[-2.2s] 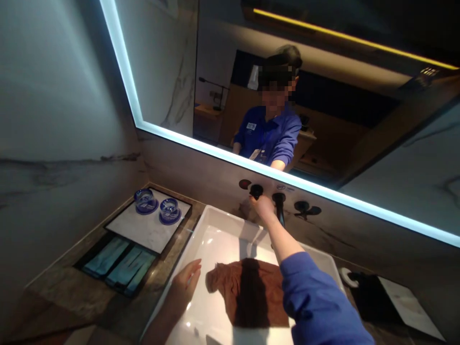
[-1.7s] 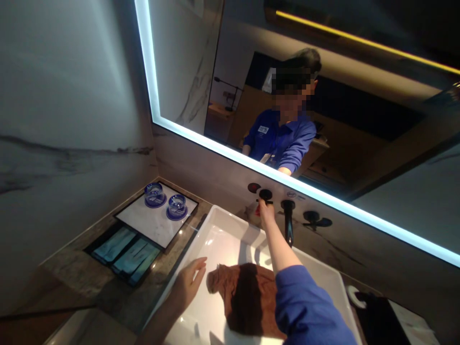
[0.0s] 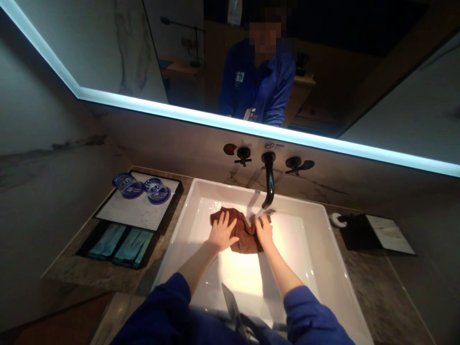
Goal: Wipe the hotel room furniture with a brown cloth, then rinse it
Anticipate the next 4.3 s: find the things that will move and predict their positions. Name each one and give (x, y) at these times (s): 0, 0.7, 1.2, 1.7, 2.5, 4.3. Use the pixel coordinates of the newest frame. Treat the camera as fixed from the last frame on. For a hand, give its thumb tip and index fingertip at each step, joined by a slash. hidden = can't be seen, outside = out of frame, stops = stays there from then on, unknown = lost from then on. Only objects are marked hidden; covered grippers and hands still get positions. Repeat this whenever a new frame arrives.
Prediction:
brown cloth: (243, 232) (249, 233) (238, 223) (247, 233) (255, 250) (296, 237)
left hand: (238, 242)/(237, 220) (238, 238)/(240, 222) (240, 240)/(241, 228) (231, 247)/(233, 240) (240, 219)/(239, 226) (248, 235)/(249, 233)
right hand: (258, 221)/(256, 218) (265, 220)/(266, 219) (235, 227)/(236, 222) (266, 241)/(266, 234) (282, 227)/(285, 239) (344, 233)/(336, 235)

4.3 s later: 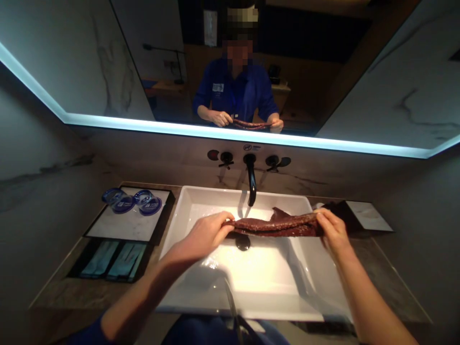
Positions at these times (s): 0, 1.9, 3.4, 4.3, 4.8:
brown cloth: (277, 226) (229, 224) (240, 230) (236, 233) (234, 234)
left hand: (229, 227)/(231, 226) (235, 240)/(233, 226) (213, 233)/(217, 224) (239, 246)/(236, 228) (237, 245)/(234, 232)
right hand: (315, 216)/(311, 219) (227, 226)/(229, 224) (261, 210)/(260, 212) (236, 241)/(236, 238) (232, 215)/(232, 219)

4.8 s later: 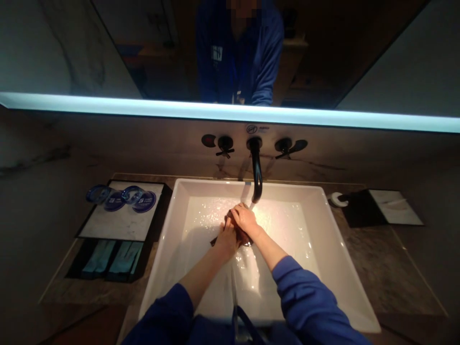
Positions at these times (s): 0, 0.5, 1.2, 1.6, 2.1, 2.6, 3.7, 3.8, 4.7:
brown cloth: (236, 230) (242, 231) (241, 230) (246, 241) (242, 244) (247, 251) (247, 242) (246, 240) (247, 237)
left hand: (240, 241)/(237, 226) (239, 242)/(230, 218) (233, 236)/(232, 218) (219, 248)/(221, 248) (218, 233)/(219, 237) (225, 242)/(230, 246) (220, 209)/(222, 210) (220, 209)/(223, 205) (239, 227)/(242, 214)
right hand: (234, 210)/(234, 213) (252, 221)/(248, 224) (242, 208)/(243, 210) (275, 241)/(277, 238) (270, 241)/(267, 237) (251, 254)/(254, 256) (274, 217)/(274, 218) (269, 217)/(267, 209) (229, 225)/(225, 211)

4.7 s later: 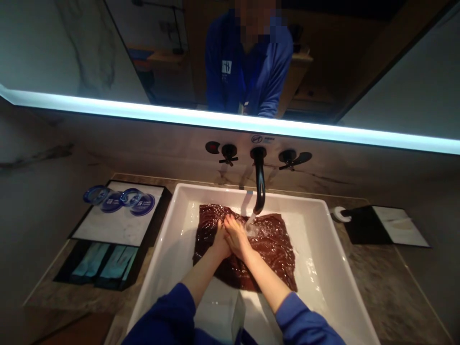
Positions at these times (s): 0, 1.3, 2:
left hand: (238, 237)/(241, 223) (230, 237)/(224, 216) (228, 228)/(226, 212)
right hand: (227, 235)/(224, 220) (261, 232)/(265, 219) (232, 228)/(231, 213)

